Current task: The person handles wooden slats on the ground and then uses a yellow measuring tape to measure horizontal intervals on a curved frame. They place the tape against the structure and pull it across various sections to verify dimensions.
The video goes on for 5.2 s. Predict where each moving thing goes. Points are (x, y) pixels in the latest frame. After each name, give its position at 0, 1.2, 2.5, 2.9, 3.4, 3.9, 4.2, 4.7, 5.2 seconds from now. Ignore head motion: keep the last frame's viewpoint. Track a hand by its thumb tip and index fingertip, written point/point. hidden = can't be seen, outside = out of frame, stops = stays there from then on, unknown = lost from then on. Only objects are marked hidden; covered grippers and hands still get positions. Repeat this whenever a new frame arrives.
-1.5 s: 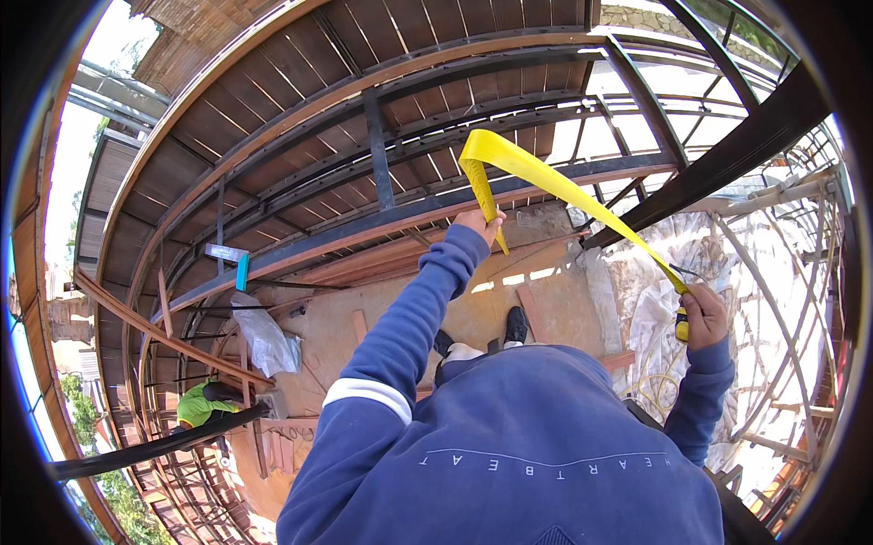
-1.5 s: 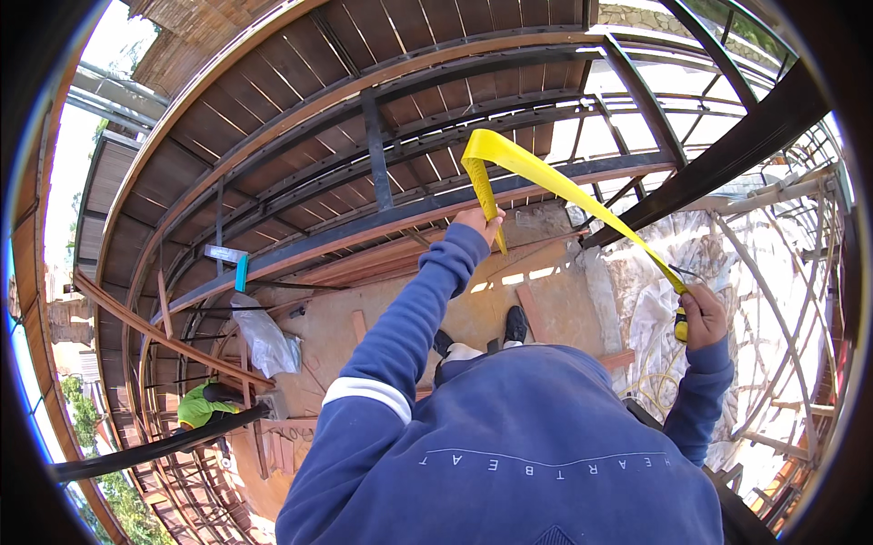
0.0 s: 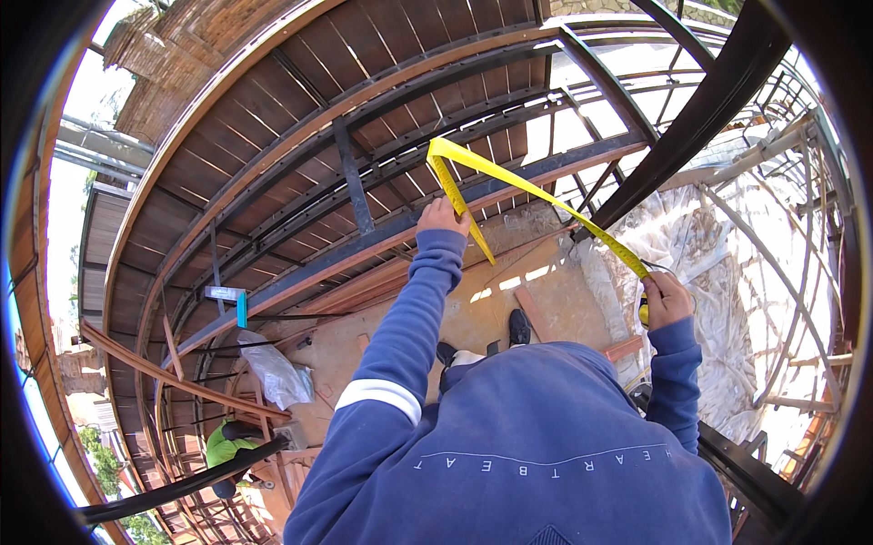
yellow measuring tape: (645, 309) (632, 315) (621, 312) stops
right hand: (649, 281)/(648, 282) (637, 287)/(636, 286) (628, 284)/(629, 284) stops

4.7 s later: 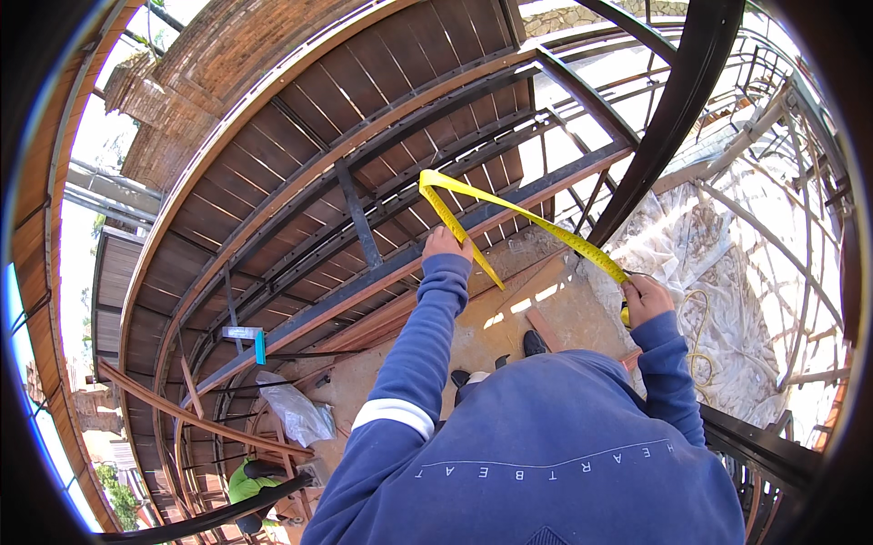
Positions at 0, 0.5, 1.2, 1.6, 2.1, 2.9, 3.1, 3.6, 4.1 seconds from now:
yellow measuring tape: (625, 313) (624, 313) (627, 314) (637, 312) (635, 316) (392, 357) (322, 375) (230, 363) (223, 341)
left hand: (465, 239)/(453, 236) (467, 239)/(452, 233) (467, 240)/(457, 237) (473, 246)/(460, 239) (470, 237)/(463, 233) (317, 440)/(315, 440) (296, 461)/(294, 461) (231, 433)/(231, 433) (230, 382)/(231, 382)
right hand: (628, 285)/(630, 285) (626, 284)/(628, 286) (627, 285)/(630, 288) (637, 282)/(639, 285) (632, 281)/(628, 285) (378, 334)/(378, 335) (310, 357)/(312, 355) (221, 347)/(224, 347) (210, 330)/(215, 328)

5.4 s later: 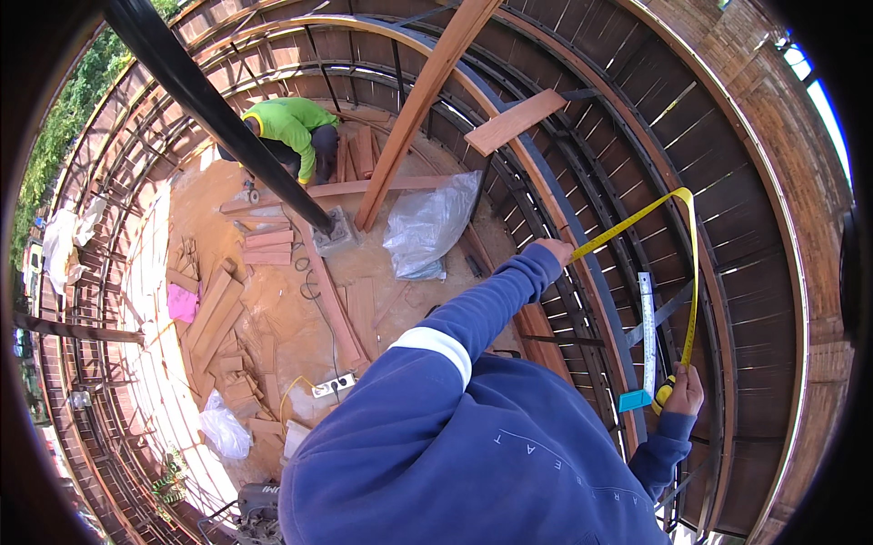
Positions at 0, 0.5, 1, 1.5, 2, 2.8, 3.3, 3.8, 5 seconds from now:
yellow measuring tape: (664, 395) (663, 404) (658, 412) (658, 415) (639, 418) (628, 416) (628, 416) (628, 416) (589, 373)
left hand: (569, 257)/(564, 254) (567, 253)/(562, 253) (565, 255)/(560, 253) (567, 257)/(563, 254) (569, 258)/(563, 257) (569, 260)/(563, 258) (569, 260)/(563, 257) (569, 259)/(563, 257) (477, 248)/(472, 249)
right hand: (685, 368)/(678, 368) (682, 379)/(677, 378) (678, 388)/(672, 388) (678, 392)/(672, 392) (662, 394)/(654, 392) (652, 394)/(646, 390) (653, 391)/(647, 388) (652, 393)/(647, 389) (600, 346)/(593, 344)

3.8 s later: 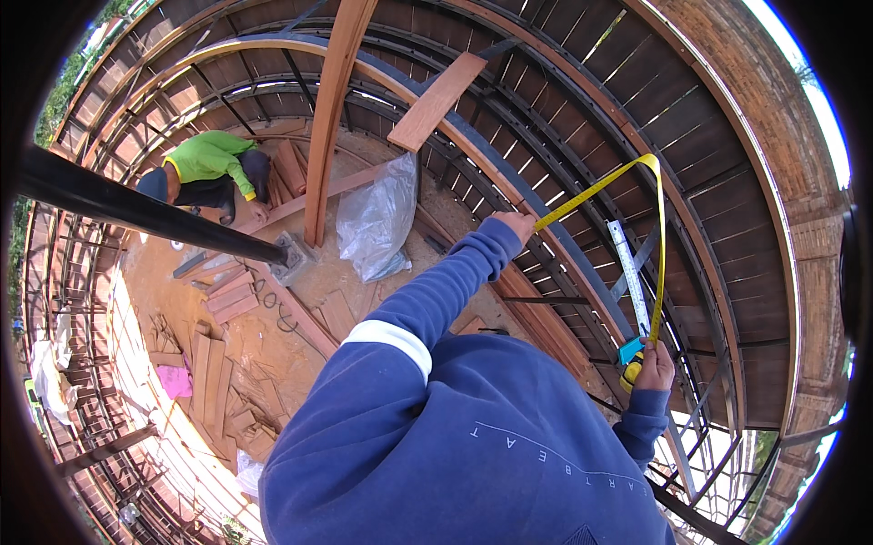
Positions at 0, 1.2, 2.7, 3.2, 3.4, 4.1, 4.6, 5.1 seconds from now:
yellow measuring tape: (633, 371) (585, 345) (386, 135) (347, 134) (342, 131) (332, 131) stops
left hand: (532, 228)/(525, 226) (436, 254)/(431, 256) (259, 54)/(257, 57) (291, 57)/(289, 60) stops
right hand: (651, 344)/(644, 340) (589, 316)/(581, 315) (400, 123)/(395, 131) (358, 115)/(357, 125) (350, 110)/(351, 120) (342, 110)/(339, 120) stops

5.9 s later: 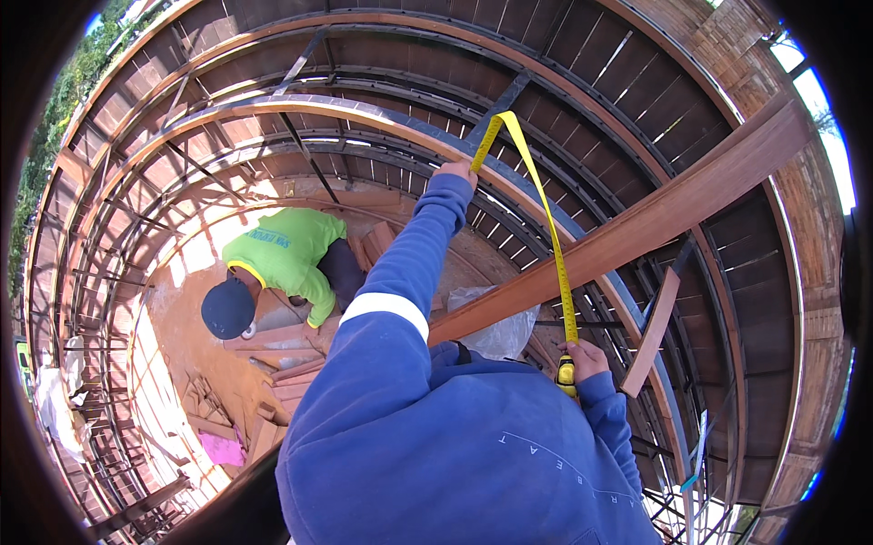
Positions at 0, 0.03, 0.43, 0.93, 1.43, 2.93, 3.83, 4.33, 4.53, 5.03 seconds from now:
yellow measuring tape: (566, 372) (566, 373) (563, 382) (562, 426) (615, 449) outside (547, 523) outside outside outside
left hand: (473, 172)/(464, 172) (472, 172)/(464, 172) (475, 178)/(467, 175) (501, 207)/(505, 194) (549, 234)/(559, 220) outside outside/(546, 543) outside outside unknown
right hand: (569, 345)/(559, 349) (569, 346)/(559, 350) (570, 357)/(562, 361) (581, 413)/(576, 412) (605, 429)/(601, 424) (634, 486)/(619, 486) (546, 514)/(543, 508) outside outside outside

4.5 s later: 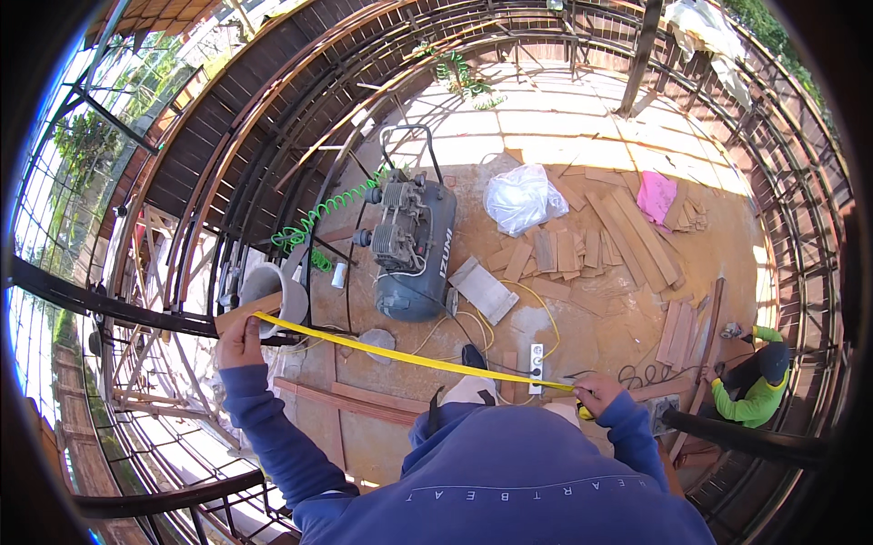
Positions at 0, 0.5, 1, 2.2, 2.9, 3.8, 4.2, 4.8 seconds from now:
yellow measuring tape: (584, 409) (532, 170) (531, 21) (597, 2) (639, 11) outside outside (666, 23)
left hand: (252, 319)/(254, 313) (249, 123)/(254, 118) outside outside (603, 8)/(603, 9) (594, 18)/(594, 19) (596, 21)/(595, 23) (609, 20)/(605, 23)
right hand: (577, 393)/(578, 391) (532, 212)/(531, 214) (542, 56)/(545, 64) (606, 13)/(603, 15) (638, 6)/(638, 8) outside outside (662, 7)/(664, 12)

